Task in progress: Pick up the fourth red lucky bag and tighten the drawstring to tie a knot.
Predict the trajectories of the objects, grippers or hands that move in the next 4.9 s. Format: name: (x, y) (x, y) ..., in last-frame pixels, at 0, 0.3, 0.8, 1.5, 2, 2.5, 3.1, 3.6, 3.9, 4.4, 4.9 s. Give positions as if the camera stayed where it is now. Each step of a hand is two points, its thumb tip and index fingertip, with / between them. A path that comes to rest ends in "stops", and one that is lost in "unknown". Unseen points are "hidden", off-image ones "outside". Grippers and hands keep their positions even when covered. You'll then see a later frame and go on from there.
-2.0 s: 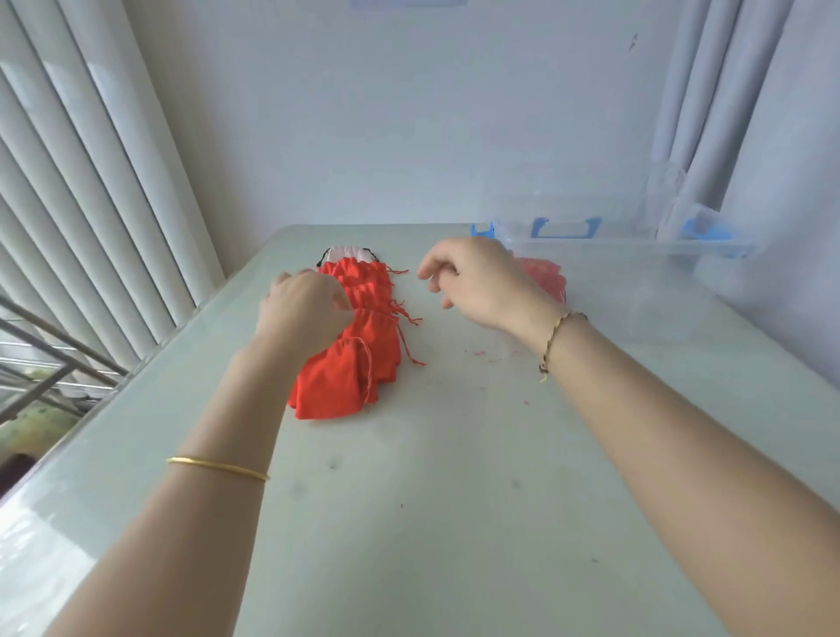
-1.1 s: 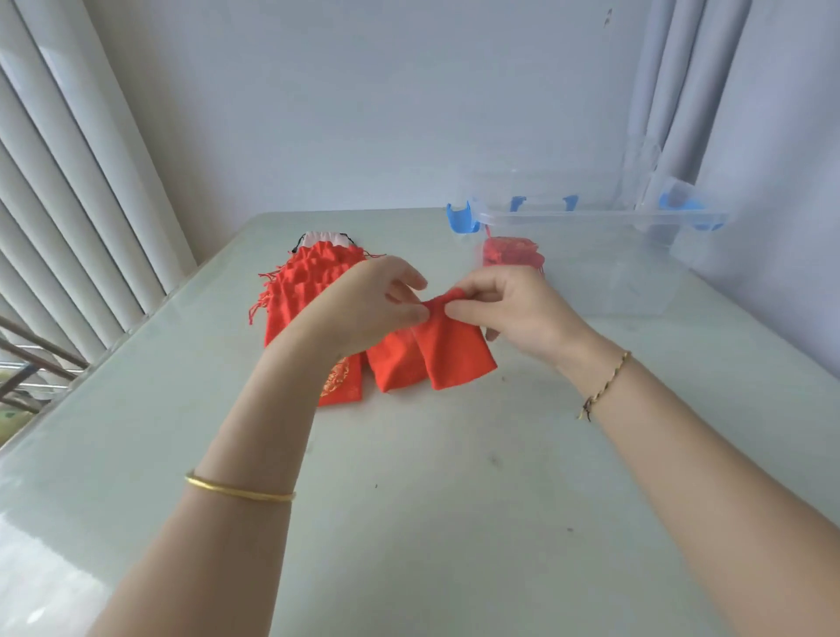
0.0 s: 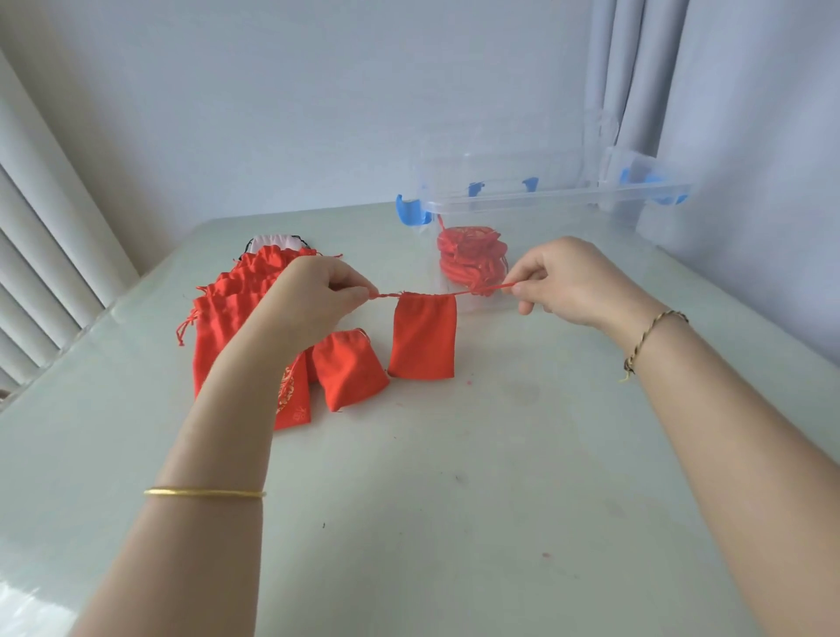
small plain red drawstring bag: (424, 336) (426, 332) (418, 308) (422, 348) (450, 362) (424, 339) (454, 352) (467, 345) (438, 313) (435, 322) (439, 352)
left hand: (360, 287)/(378, 293) (335, 278)/(337, 284) (306, 258)/(315, 281) (448, 253)/(456, 260) (440, 245)/(458, 257) (420, 243)/(436, 244) (446, 273)/(482, 238) (431, 262)/(454, 252) (395, 258)/(398, 264) (402, 250)/(407, 260) (458, 288)/(457, 300)
right hand: (515, 284)/(501, 289) (520, 276)/(530, 291) (526, 279)/(543, 277) (474, 183)/(471, 222) (449, 266)/(439, 282) (456, 240)/(448, 278) (452, 278)/(430, 276) (463, 251)/(470, 276) (486, 232)/(506, 255) (477, 263)/(488, 289) (468, 224)/(469, 252)

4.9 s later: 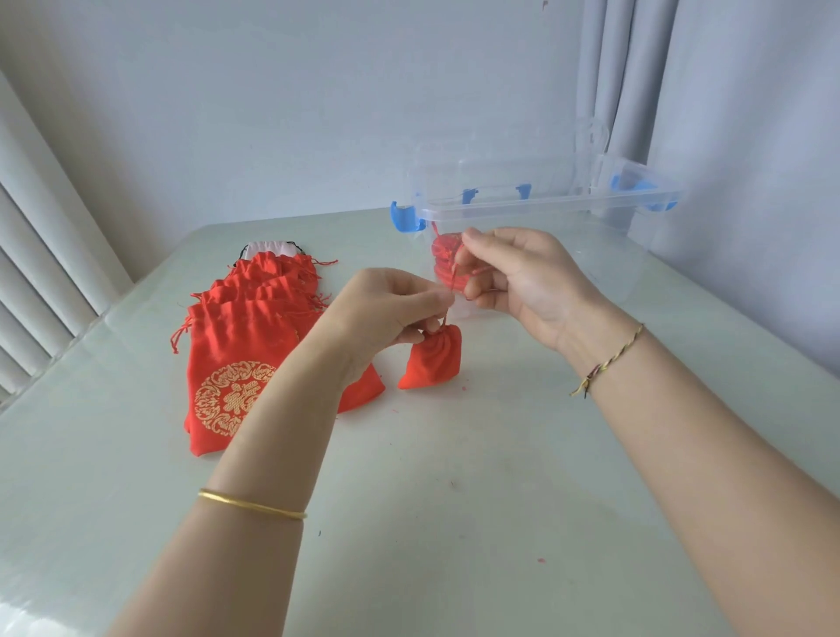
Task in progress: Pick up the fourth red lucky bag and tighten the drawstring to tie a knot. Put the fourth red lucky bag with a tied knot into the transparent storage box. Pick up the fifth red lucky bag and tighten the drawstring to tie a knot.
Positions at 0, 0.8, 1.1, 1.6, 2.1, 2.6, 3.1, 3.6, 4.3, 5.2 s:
small plain red drawstring bag: (433, 359) (431, 355) (429, 353) (440, 344) (447, 338) (419, 334) (465, 173) (455, 236) stops
small plain red drawstring bag: (362, 387) (362, 387) (362, 387) (362, 387) (362, 387) (362, 387) (362, 387) (362, 387) (366, 376) (412, 338)
left hand: (452, 295)/(451, 306) (428, 283)/(428, 289) (421, 284)/(426, 291) (445, 291)/(445, 281) (431, 286)/(427, 290) (410, 291)/(415, 297) (395, 270)/(398, 278) (376, 326)/(367, 324) (393, 333)/(385, 334) (393, 322)/(400, 308)
right hand: (461, 231)/(462, 259) (426, 308)/(438, 292) (429, 304)/(427, 301) (441, 295)/(449, 304) (442, 291)/(449, 294) (446, 289)/(441, 285) (478, 139)/(478, 117) (456, 210)/(452, 228) (426, 321)/(401, 284) (492, 315)/(493, 325)

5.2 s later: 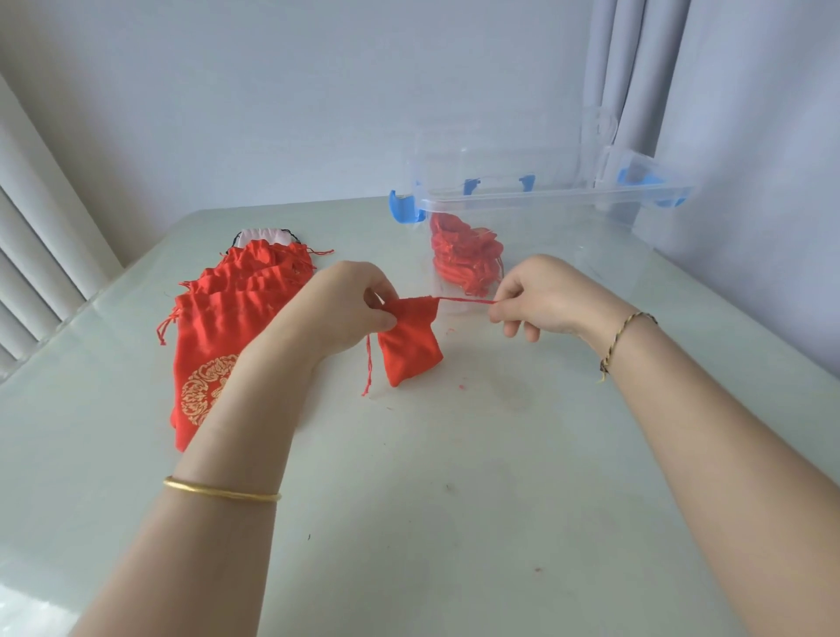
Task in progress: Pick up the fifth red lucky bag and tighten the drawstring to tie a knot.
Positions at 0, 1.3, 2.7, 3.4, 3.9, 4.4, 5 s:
small plain red drawstring bag: (409, 340) (425, 277) (462, 339) (448, 316) (445, 330) (432, 343) (437, 337)
left hand: (389, 317)/(397, 303) (294, 218)/(290, 231) (447, 267)/(475, 245) (420, 234)/(436, 225) (366, 250)/(384, 260) (449, 287)/(448, 300) (422, 274)/(422, 279)
right hand: (492, 312)/(493, 321) (554, 238)/(563, 248) (450, 251)/(437, 259) (467, 225)/(482, 251) (474, 249)/(484, 268) (453, 218)/(454, 248) (425, 299)/(432, 281)

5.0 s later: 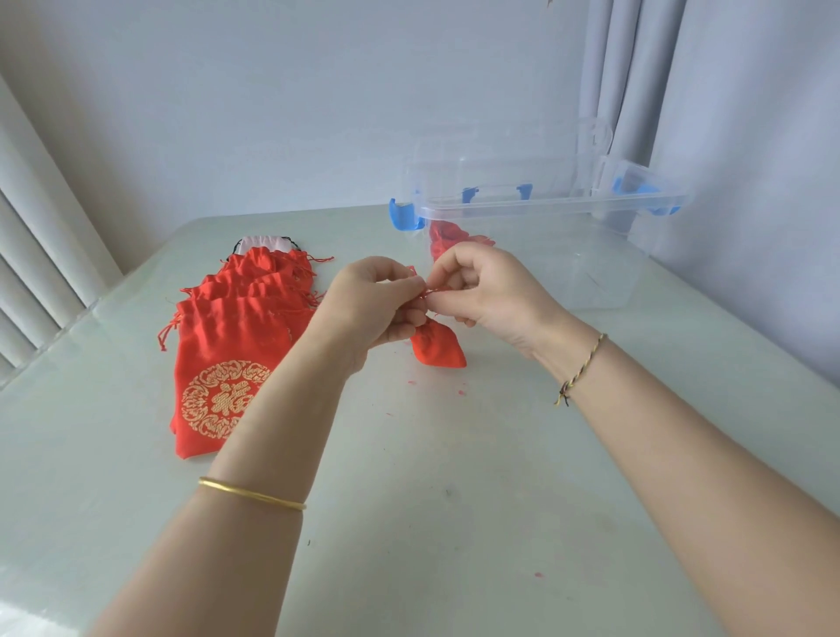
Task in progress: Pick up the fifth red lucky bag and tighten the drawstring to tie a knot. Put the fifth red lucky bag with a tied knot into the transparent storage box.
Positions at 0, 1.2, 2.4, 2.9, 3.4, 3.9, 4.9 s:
small plain red drawstring bag: (437, 343) (448, 331) (434, 335) (459, 141) (450, 224) (450, 234) (450, 234)
red drawstring bag with gold emblem: (228, 377) (228, 377) (228, 377) (228, 377) (228, 377) (252, 380) (408, 321)
left hand: (422, 281)/(421, 285) (389, 251)/(391, 237) (418, 286)/(418, 294) (396, 241)/(407, 245) (375, 235)/(385, 236) (282, 265)/(296, 252) (383, 276)/(380, 244)
right hand: (424, 305)/(432, 287) (450, 280)/(448, 287) (425, 300)/(420, 295) (473, 100)/(478, 87) (459, 216)/(445, 225) (450, 127)/(422, 148) (429, 275)/(423, 276)

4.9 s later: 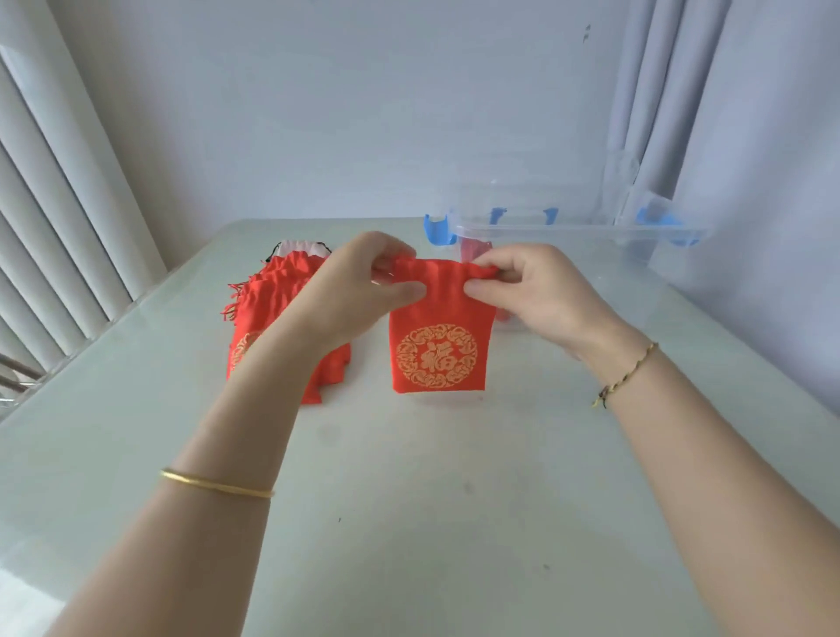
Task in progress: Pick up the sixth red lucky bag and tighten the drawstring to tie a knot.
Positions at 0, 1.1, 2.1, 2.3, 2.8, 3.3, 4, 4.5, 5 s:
red drawstring bag with gold emblem: (441, 328) (471, 334) (470, 344) (470, 352) (462, 350) (460, 338) (458, 366) (465, 334) (446, 335)
left hand: (420, 287)/(419, 257) (384, 264)/(385, 279) (449, 206)/(465, 232) (490, 267)/(496, 268) (486, 254)/(486, 267) (473, 267)/(484, 251) (468, 243)/(491, 212) (432, 230)/(446, 249) (387, 227)/(389, 264)
right hand: (462, 288)/(457, 288) (536, 282)/(542, 286) (523, 204)/(520, 239) (499, 210)/(497, 250) (487, 243)/(489, 281) (499, 261)/(491, 290) (468, 267)/(463, 277) (521, 224)/(528, 257) (515, 249)/(526, 276)

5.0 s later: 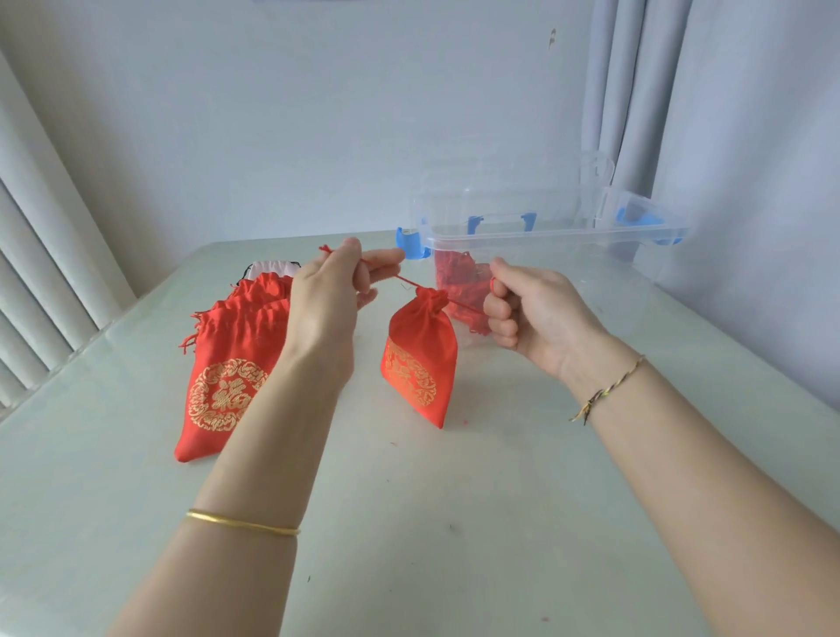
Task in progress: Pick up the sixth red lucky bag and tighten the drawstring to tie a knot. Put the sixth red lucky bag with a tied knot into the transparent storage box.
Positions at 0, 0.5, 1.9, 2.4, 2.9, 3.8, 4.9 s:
red drawstring bag with gold emblem: (421, 356) (438, 379) (450, 359) (453, 347) (481, 361) (477, 173) (461, 258)
left hand: (349, 244)/(351, 284) (469, 300)/(463, 314) (448, 282)/(458, 271) (439, 286)/(439, 292) (414, 286)/(419, 295) (357, 245)/(366, 242) (281, 298)/(282, 310)
right hand: (489, 259)/(503, 288) (480, 214)/(475, 251) (439, 293)/(454, 302) (440, 291)/(444, 295) (451, 284)/(448, 282) (484, 136)/(483, 125) (359, 271)/(343, 249)

